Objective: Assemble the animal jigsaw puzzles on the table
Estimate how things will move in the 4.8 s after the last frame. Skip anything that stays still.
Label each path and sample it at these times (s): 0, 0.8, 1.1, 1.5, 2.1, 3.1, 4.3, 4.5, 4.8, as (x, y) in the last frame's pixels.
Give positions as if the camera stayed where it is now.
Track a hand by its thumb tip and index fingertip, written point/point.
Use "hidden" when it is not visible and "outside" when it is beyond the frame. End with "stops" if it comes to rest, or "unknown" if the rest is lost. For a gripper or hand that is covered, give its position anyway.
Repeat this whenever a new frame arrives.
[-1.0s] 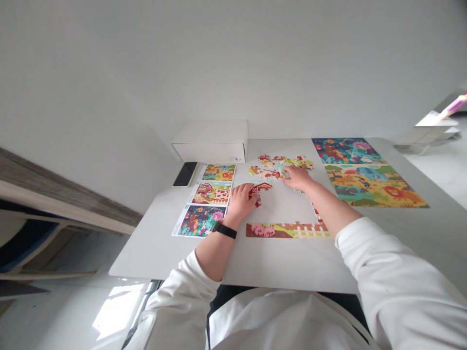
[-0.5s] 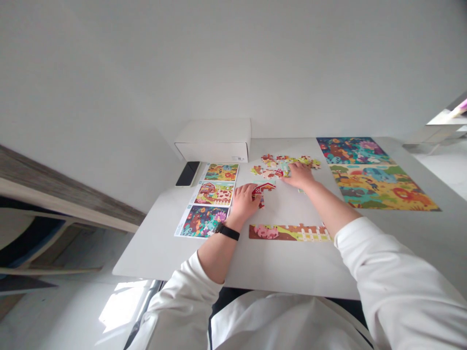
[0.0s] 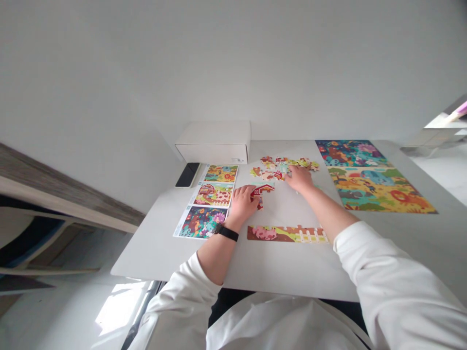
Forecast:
pale green sky puzzle piece: (284, 169) (286, 169) (294, 170) (304, 183) (296, 188) stops
left hand: (256, 196)/(256, 187) (253, 195)/(254, 187) (252, 193)/(252, 185) (265, 177)/(264, 172) (291, 186)/(283, 184) (286, 190)/(287, 185) (287, 192)/(290, 189) (287, 192)/(290, 188) (293, 198)/(295, 190)
right hand: (285, 175)/(288, 171) (289, 168)/(289, 166) (296, 169)/(300, 165) (310, 182)/(310, 182) (303, 188)/(301, 189) (321, 179)/(315, 176) (308, 192)/(302, 189) stops

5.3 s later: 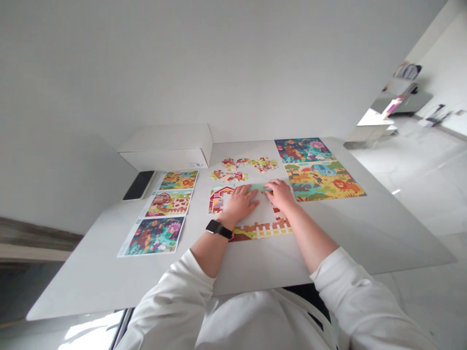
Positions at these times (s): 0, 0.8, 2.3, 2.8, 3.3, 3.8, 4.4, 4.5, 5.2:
left hand: (257, 201)/(258, 191) (212, 176)/(214, 171) (210, 183)/(212, 188) (211, 183)/(213, 187) (212, 184)/(214, 187) stops
right hand: (266, 191)/(263, 188) (272, 192)/(269, 188) (262, 169)/(260, 159) (259, 166)/(258, 160) (256, 172)/(256, 168) (277, 164)/(272, 159) (268, 172)/(266, 166) (267, 174)/(265, 168) (259, 168)/(257, 161)

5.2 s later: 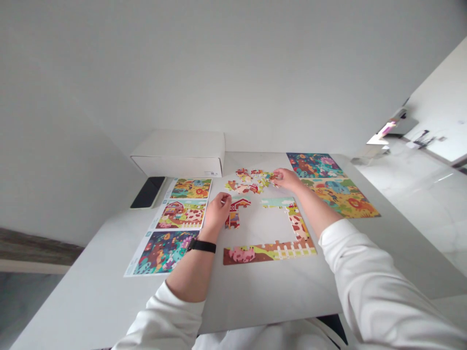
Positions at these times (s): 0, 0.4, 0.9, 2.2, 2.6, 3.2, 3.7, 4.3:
pale sky puzzle piece with red tip: hidden hidden hidden hidden hidden (256, 173) (256, 166) (268, 198)
left hand: (229, 198)/(230, 198) (229, 198)/(230, 199) (228, 198)/(229, 198) (229, 200)/(231, 199) (229, 200)/(231, 200) (230, 200)/(232, 200) (230, 198)/(231, 199) (243, 202)/(241, 206)
right hand: (273, 181)/(271, 174) (288, 179)/(283, 175) (288, 181)/(284, 175) (261, 177)/(262, 170) (257, 179)/(257, 176) (252, 177)/(257, 172) (257, 169)/(256, 166) (272, 198)/(272, 197)

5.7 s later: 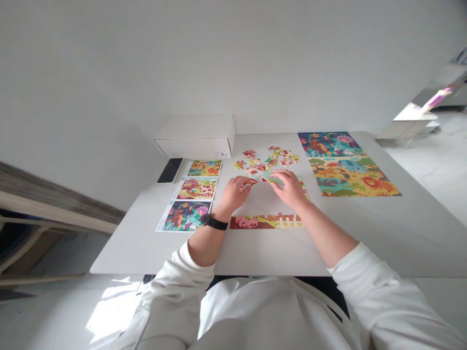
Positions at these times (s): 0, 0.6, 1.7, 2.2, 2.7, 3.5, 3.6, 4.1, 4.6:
left hand: (250, 186)/(253, 182) (252, 191)/(254, 183) (254, 194)/(254, 183) (259, 197)/(261, 184) stops
right hand: (273, 183)/(268, 178) (275, 167)/(270, 163) (266, 183)/(261, 180) stops

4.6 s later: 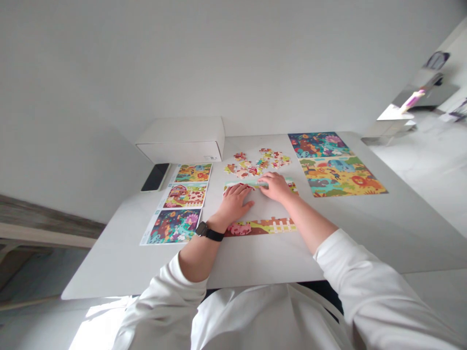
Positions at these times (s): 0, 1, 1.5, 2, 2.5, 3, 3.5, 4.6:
left hand: (251, 202)/(252, 189) (252, 204)/(253, 190) (252, 204)/(252, 189) (229, 195)/(235, 188) (229, 195)/(235, 188) (228, 187)/(233, 182) (226, 189)/(228, 183) (231, 196)/(232, 191)
right hand: (260, 187)/(257, 182) (260, 186)/(257, 181) (260, 186)/(257, 181) (261, 186)/(257, 182) (262, 186)/(257, 182) (268, 172)/(262, 170) (293, 172)/(288, 167) (292, 189)/(289, 181)

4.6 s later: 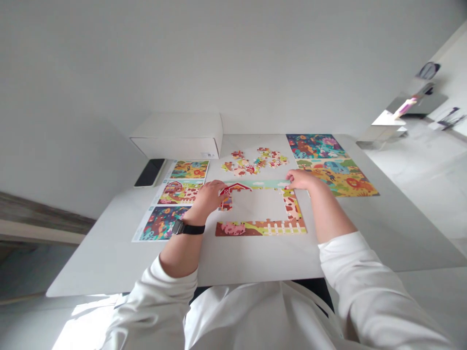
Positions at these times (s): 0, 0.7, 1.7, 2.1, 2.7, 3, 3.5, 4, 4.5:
left hand: (227, 194)/(228, 189) (253, 229)/(255, 222) (234, 195)/(235, 190) (226, 196)/(228, 190) (227, 195)/(228, 190) (227, 194)/(228, 189) (218, 176)/(219, 187) (215, 177)/(213, 170) (218, 180)/(219, 175)
right hand: (288, 189)/(285, 181) (287, 189)/(285, 181) (288, 189)/(285, 181) (288, 189)/(285, 181) (284, 185)/(286, 181) (284, 182)/(286, 182) (283, 167)/(282, 170) (281, 161)/(288, 174) (279, 170)/(276, 171)

